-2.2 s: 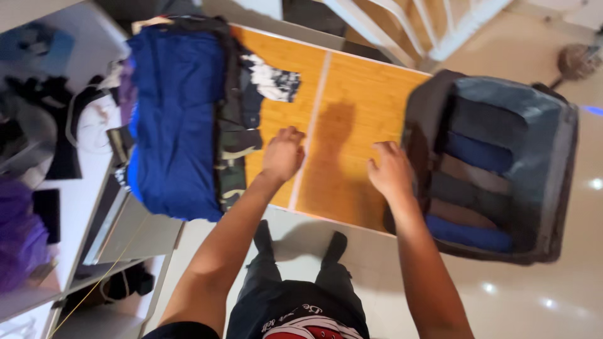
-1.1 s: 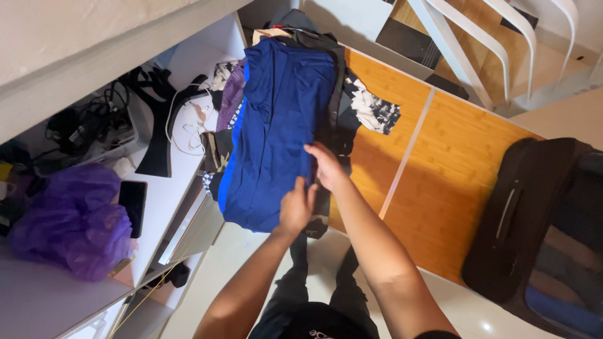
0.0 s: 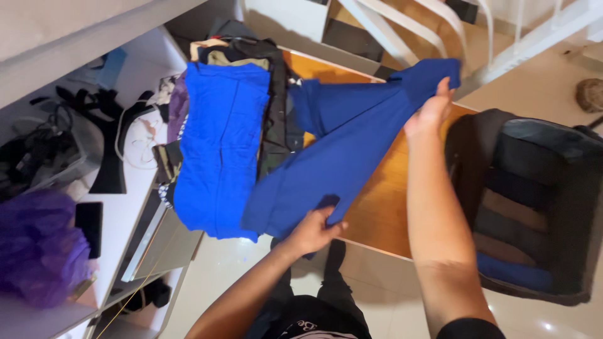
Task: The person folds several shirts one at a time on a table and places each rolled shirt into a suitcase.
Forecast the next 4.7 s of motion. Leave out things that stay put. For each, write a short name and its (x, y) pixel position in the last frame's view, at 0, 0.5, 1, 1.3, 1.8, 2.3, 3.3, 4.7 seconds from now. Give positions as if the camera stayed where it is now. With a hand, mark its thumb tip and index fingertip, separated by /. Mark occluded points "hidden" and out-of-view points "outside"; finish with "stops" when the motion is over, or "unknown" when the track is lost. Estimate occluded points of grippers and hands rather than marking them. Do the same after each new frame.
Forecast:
navy blue t-shirt: (344, 151) (389, 172) (366, 106) (347, 153) (339, 172) (343, 170) (351, 161) (350, 166)
left hand: (341, 225)/(335, 223) (331, 230)/(334, 229) (346, 238)/(349, 224) (381, 246)/(378, 231) (367, 268)/(366, 263) (377, 244)/(381, 223) (396, 235)/(394, 208) (391, 271)/(395, 263)
right hand: (447, 79)/(437, 69) (468, 26)/(442, 12) outside (474, 109)/(487, 98) (419, 161)/(417, 156) (389, 152)/(393, 137) (422, 124)/(437, 109) (419, 148)/(426, 138)

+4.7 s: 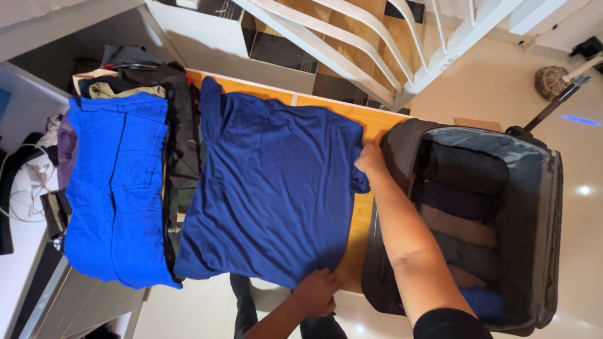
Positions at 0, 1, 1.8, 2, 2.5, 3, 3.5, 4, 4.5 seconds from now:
navy blue t-shirt: (275, 188) (262, 181) (268, 185) (265, 187) (268, 187) (264, 184) (259, 181) (258, 182) (281, 186)
left hand: (331, 301)/(336, 290) (302, 278)/(300, 270) (305, 282)/(310, 272) (287, 273)/(286, 266) (274, 286)/(274, 273) (277, 283)/(272, 262) (302, 263)/(302, 238) (311, 257)/(310, 230) (342, 259)/(338, 227)
right hand: (357, 156)/(364, 144) (352, 113)/(352, 104) (340, 114)/(343, 99) (319, 121)/(333, 107) (329, 133)/(339, 115) (336, 144)/(338, 133) (327, 144)/(329, 131) (313, 151)/(313, 131) (326, 150)/(329, 125)

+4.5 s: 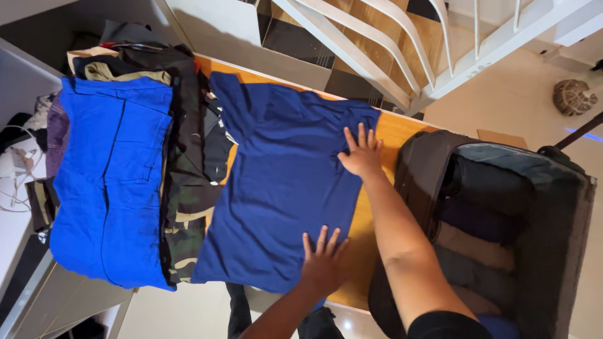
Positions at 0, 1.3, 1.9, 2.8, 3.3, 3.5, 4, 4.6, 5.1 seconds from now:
navy blue t-shirt: (287, 188) (309, 177) (312, 182) (309, 194) (319, 197) (319, 194) (320, 196) stops
left hand: (346, 275)/(345, 239) (232, 247)/(227, 230) (246, 254)/(242, 241) (269, 269)/(265, 268) (288, 278)/(284, 280) (290, 284)/(286, 283) (296, 289)/(296, 282) (298, 294)/(299, 284) (300, 298)/(300, 285)
right hand: (339, 154)/(345, 128) (250, 123)/(246, 116) (276, 115)/(290, 102) (324, 102)/(332, 96) (370, 127)/(374, 118) (381, 131)/(382, 131) (387, 136)/(394, 137) (324, 137)/(332, 126) (334, 162)/(333, 149)

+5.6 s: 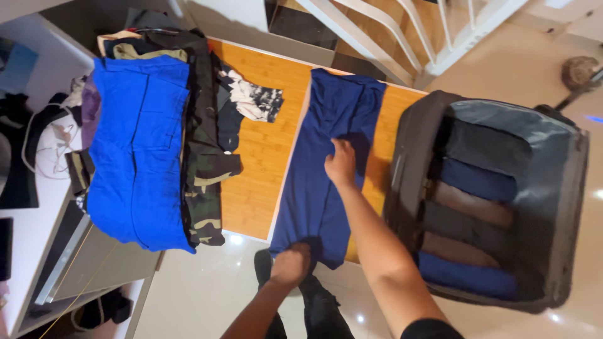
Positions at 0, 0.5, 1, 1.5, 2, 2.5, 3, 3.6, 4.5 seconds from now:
left hand: (307, 254)/(305, 249) (287, 229)/(278, 218) (290, 237)/(280, 231) (288, 248)/(288, 241) (274, 253)/(284, 251) (290, 245)/(282, 246) (283, 246)/(288, 245) (281, 247)/(282, 243) (297, 240)/(304, 233)
right hand: (331, 156)/(333, 139) (343, 220)/(361, 212) (339, 239)/(345, 238) (344, 252)/(351, 243) (344, 267)/(339, 257) (342, 255)/(346, 260) (347, 257)/(351, 253) (345, 265)/(346, 254) (347, 244)/(357, 249)

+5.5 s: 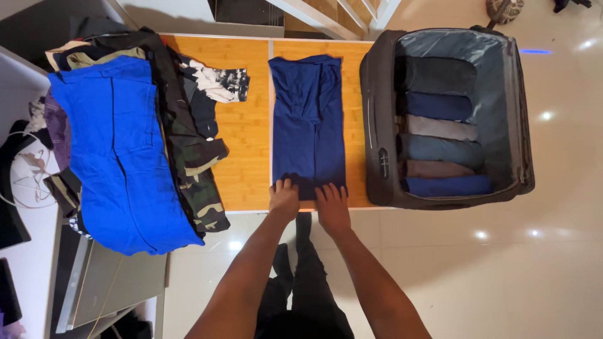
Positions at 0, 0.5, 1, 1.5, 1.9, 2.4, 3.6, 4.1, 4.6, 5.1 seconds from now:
navy blue t-shirt: (308, 129) (308, 127) (308, 123) (306, 118) (307, 117) (306, 119) (306, 119) (306, 116) (308, 114) (303, 124)
left hand: (293, 200)/(295, 190) (298, 196)/(302, 185) (300, 187)/(301, 176) (298, 175)/(299, 164) (299, 173)/(304, 158) (303, 176)/(304, 158) (302, 155)/(300, 145) (302, 150)/(302, 137) (305, 148)/(303, 134) (298, 149)/(299, 142)
right hand: (318, 204)/(318, 188) (319, 196)/(316, 184) (320, 190)/(316, 175) (317, 180)/(314, 165) (318, 171)/(314, 158) (317, 171)/(313, 159) (316, 156)/(313, 141) (315, 148)/(314, 140) (313, 143)/(315, 135) (318, 150)/(313, 132)

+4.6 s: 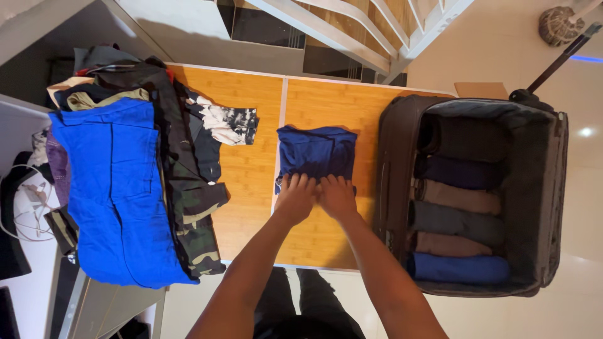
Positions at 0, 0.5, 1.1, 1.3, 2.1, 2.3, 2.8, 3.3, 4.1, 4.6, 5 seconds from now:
navy blue t-shirt: (317, 161) (310, 171) (313, 173) (313, 175) (312, 182) (310, 180) (305, 193) (310, 200) (430, 275) (421, 272) (423, 272)
left hand: (310, 198)/(309, 183) (302, 196)/(305, 187) (305, 196)/(306, 184) (306, 201)/(307, 183) (299, 199)/(300, 179) (298, 191)/(297, 176) (290, 197)/(289, 181) (293, 208)/(291, 193) (411, 284)/(420, 261) (409, 284)/(417, 262) (410, 303)/(428, 262)
right hand: (319, 193)/(322, 184) (323, 203)/(320, 183) (325, 204)/(322, 181) (327, 198)/(323, 184) (327, 188)/(326, 180) (322, 184)/(326, 171) (318, 197)/(325, 185) (331, 202)/(335, 190) (453, 265)/(442, 253) (439, 268)/(435, 254) (426, 265)/(426, 254)

